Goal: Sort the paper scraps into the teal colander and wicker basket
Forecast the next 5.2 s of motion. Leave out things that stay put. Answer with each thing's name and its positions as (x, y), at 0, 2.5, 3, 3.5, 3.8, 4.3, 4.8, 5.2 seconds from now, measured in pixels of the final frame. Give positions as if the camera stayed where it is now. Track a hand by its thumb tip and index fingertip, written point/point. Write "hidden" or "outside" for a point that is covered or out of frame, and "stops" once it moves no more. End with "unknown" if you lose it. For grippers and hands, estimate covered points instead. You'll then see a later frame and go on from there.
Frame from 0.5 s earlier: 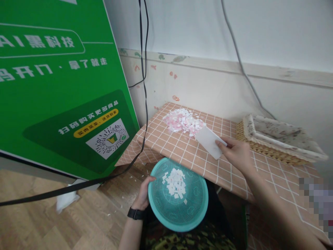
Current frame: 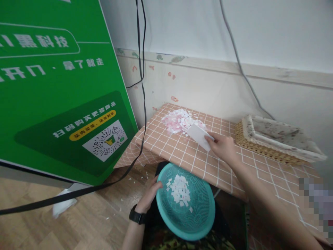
white plastic scraper card: (200, 137) (197, 148) (179, 154) (216, 147) (231, 147) (219, 145) (230, 140) (227, 141)
teal colander: (185, 201) (190, 196) (189, 196) (197, 203) (199, 205) (193, 198) stops
right hand: (209, 137)/(207, 134) (209, 156)/(201, 151) (189, 168)/(182, 159) (226, 159)/(222, 154) (240, 153)/(238, 154) (227, 148)/(226, 151) (238, 140)/(237, 145) (235, 138)/(233, 141)

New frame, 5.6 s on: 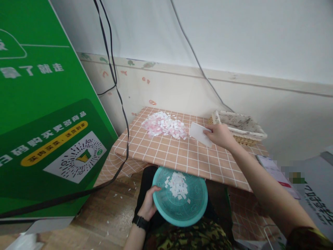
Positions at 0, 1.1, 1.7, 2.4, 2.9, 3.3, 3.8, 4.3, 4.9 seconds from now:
white plastic scraper card: (201, 135) (201, 133) (202, 141) (194, 140) (191, 138) (192, 141) (191, 143) (189, 144) (178, 142)
right hand: (207, 131)/(207, 135) (207, 130)/(207, 134) (208, 138)/(208, 144) (203, 140)/(199, 137) (198, 139)/(195, 137) (200, 140)/(197, 137) (199, 142)/(195, 141) (197, 144)/(193, 142) (187, 143)/(183, 142)

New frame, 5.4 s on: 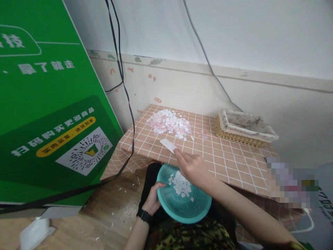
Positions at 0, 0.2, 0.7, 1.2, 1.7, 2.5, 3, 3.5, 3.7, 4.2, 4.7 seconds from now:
white plastic scraper card: (170, 147) (162, 150) (189, 149) (206, 141) (196, 141) (187, 143) (185, 142) (193, 146) (189, 144) (177, 151) (204, 141)
right hand: (181, 160)/(173, 151) (168, 163)/(163, 156) (200, 164)/(194, 156) (214, 144)/(211, 141) (206, 144)/(201, 142) (199, 147)/(195, 144) (196, 152)/(191, 147) (199, 143)/(198, 141) (197, 146)/(194, 142) (182, 165)/(178, 156) (211, 152)/(208, 147)

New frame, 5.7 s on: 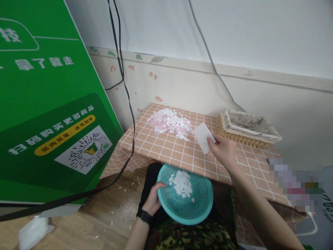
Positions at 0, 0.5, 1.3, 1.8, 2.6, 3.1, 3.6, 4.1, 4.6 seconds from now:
white plastic scraper card: (204, 138) (205, 138) (203, 139) (196, 139) (191, 139) (190, 140) (193, 140) (194, 144) (187, 145)
teal colander: (185, 193) (185, 193) (185, 193) (185, 193) (185, 193) (185, 193) (185, 193) (174, 195) (171, 196)
small bunch of white paper scraps: (182, 137) (182, 137) (182, 137) (182, 137) (178, 143) (178, 145) (178, 145) (178, 145) (176, 152)
left hand: (166, 185)/(168, 182) (166, 185)/(168, 181) (165, 185)/(167, 181) (166, 185)/(168, 182) (165, 185)/(168, 182) (165, 185)/(168, 181) (165, 185)/(167, 182) (150, 178)/(154, 179) (145, 178)/(149, 179)
right hand: (211, 139)/(208, 137) (211, 138)/(209, 136) (211, 139)/(208, 136) (205, 140)/(202, 136) (199, 139)/(196, 137) (198, 138)/(195, 137) (200, 139)/(197, 137) (203, 143)/(200, 142) (195, 143)/(191, 142)

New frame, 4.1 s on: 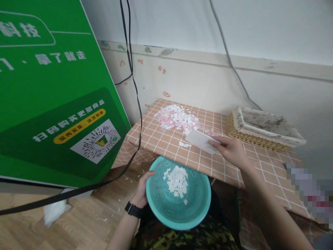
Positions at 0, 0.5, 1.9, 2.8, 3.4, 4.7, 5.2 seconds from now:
white plastic scraper card: (202, 142) (194, 142) (207, 127) (204, 133) (197, 134) (186, 146) (205, 136)
left hand: (155, 173)/(159, 174) (151, 172)/(155, 173) (162, 176)/(165, 178) stops
right hand: (212, 142)/(208, 140) (203, 141)/(199, 140) (215, 124)/(212, 124) (213, 130)/(209, 128) (205, 130)/(202, 127) (195, 160)/(187, 151) (213, 146)/(209, 140)

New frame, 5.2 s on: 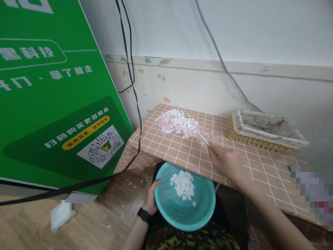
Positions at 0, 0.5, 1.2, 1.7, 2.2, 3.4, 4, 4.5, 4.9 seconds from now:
white plastic scraper card: (203, 139) (199, 140) (206, 138) (199, 140) (200, 139) (198, 135) (197, 140) (193, 139) (193, 139)
right hand: (211, 149)/(208, 143) (207, 150)/(202, 144) (212, 142)/(209, 138) (206, 141)/(203, 137) (208, 137)/(204, 134) (207, 132)/(204, 131) (204, 136)/(201, 135) (201, 137)/(198, 135) (201, 136)/(198, 135)

